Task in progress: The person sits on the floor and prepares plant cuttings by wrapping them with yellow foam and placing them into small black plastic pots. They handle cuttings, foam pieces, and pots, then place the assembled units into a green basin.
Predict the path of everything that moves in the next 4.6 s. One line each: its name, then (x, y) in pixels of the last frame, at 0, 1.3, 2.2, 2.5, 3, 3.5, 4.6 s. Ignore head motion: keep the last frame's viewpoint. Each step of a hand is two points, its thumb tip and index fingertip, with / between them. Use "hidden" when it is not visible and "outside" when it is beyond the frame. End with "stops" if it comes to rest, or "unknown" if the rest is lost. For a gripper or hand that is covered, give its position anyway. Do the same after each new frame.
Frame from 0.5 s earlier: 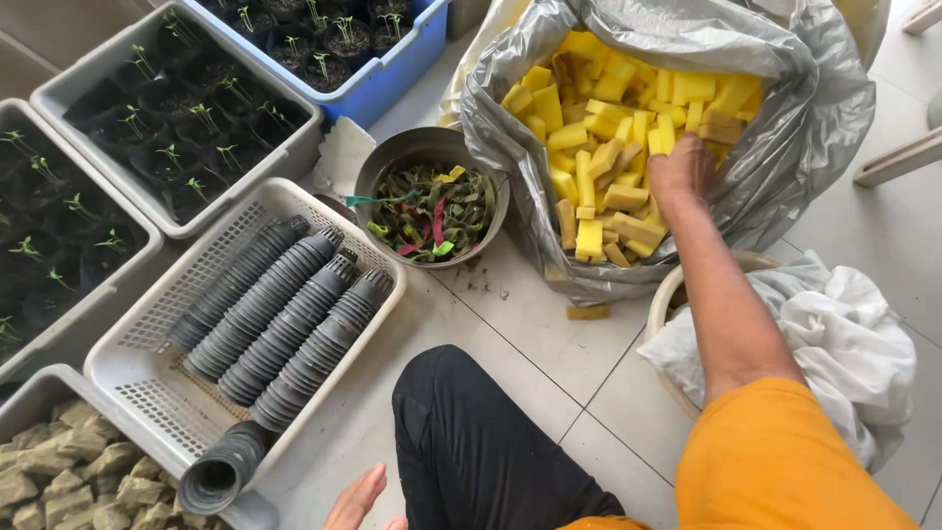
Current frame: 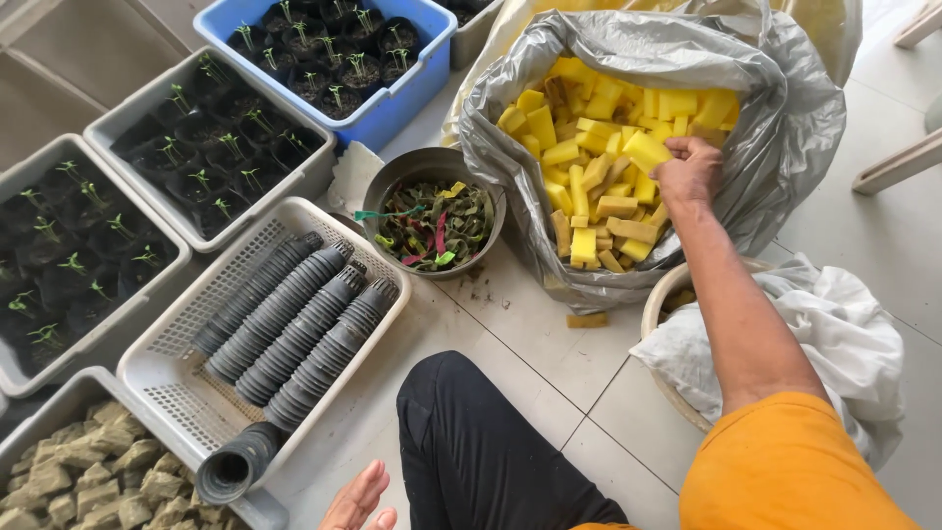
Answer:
yellow foam strip: (648, 153) (345, 443) (389, 473) (392, 517) outside outside outside
dark olive-green fabric strip: hidden hidden hidden hidden (396, 402) outside outside
left hand: (390, 508)/(372, 469) (335, 448)/(306, 432) (365, 472)/(377, 463) (378, 500)/(378, 480) (371, 464)/(382, 439) outside outside
right hand: (654, 166)/(667, 144) (464, 237)/(456, 228) (456, 225)/(456, 229) (462, 267)/(462, 273) (402, 380)/(395, 379) outside (395, 465)/(390, 453)

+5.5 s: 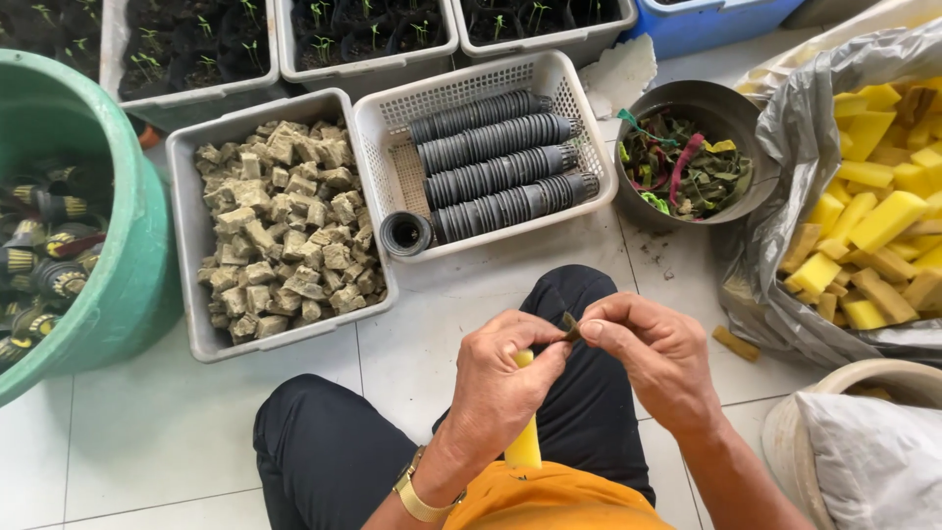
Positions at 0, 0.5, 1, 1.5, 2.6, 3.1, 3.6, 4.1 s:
yellow foam strip: (521, 417) (533, 418) (563, 405) (541, 414) (537, 418) (531, 427) (540, 431) (514, 447)
dark olive-green fabric strip: (570, 328) (584, 324) (598, 319) (589, 326) (584, 371) (590, 350) (584, 354) (560, 364)
left hand: (565, 346)/(566, 335) (575, 345)/(579, 330) (597, 340)/(595, 308) (582, 337)/(583, 322) (583, 344)/(585, 340) (578, 344)/(586, 337) (585, 350)/(585, 354) (558, 356)/(565, 352)
right hand: (594, 326)/(593, 323) (680, 273)/(686, 272) (617, 313)/(601, 318) (598, 335)/(586, 334) (608, 333)/(616, 334) (612, 352)/(621, 328) (600, 349)/(602, 342) (672, 297)/(680, 287)

